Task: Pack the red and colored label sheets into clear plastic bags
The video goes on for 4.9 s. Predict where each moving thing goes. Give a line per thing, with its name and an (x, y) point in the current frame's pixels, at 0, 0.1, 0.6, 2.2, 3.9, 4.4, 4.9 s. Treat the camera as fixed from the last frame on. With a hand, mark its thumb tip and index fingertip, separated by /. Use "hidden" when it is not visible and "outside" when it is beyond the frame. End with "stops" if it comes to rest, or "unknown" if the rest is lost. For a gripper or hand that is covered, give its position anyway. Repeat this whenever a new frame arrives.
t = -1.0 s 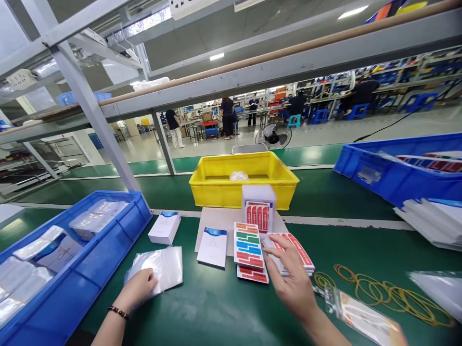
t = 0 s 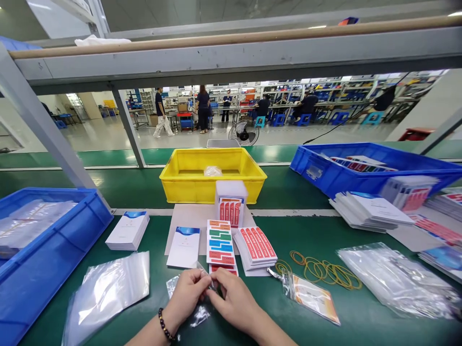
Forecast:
clear plastic bag: (191, 298) (189, 299) (187, 296) (208, 343) hidden hidden (244, 333)
white and blue booklet: (184, 247) (184, 247) (184, 247) (180, 249) hidden (223, 277) (217, 300)
left hand: (213, 275)/(206, 289) (213, 278)/(205, 292) (210, 288)/(201, 297) (218, 340)/(218, 342) unknown
right hand: (213, 290)/(209, 287) (214, 286)/(216, 295) (220, 277)/(222, 291) (183, 277)/(185, 254) (221, 264)/(224, 251) (223, 231)/(226, 221) (224, 234)/(228, 223)

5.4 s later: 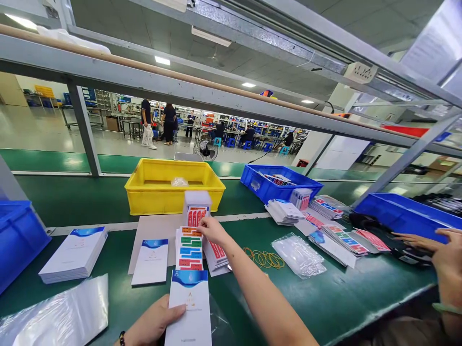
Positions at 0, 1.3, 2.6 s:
white and blue booklet: (189, 309) (168, 308) (167, 310)
multicolored label sheet: (191, 250) (187, 302) (187, 302)
red label sheet: (218, 250) (215, 241) (231, 241)
left hand: (188, 306)/(197, 303) (183, 284)/(188, 289) (183, 284)/(187, 289)
right hand: (197, 228)/(200, 231) (213, 246)/(220, 247) (228, 238)/(231, 236)

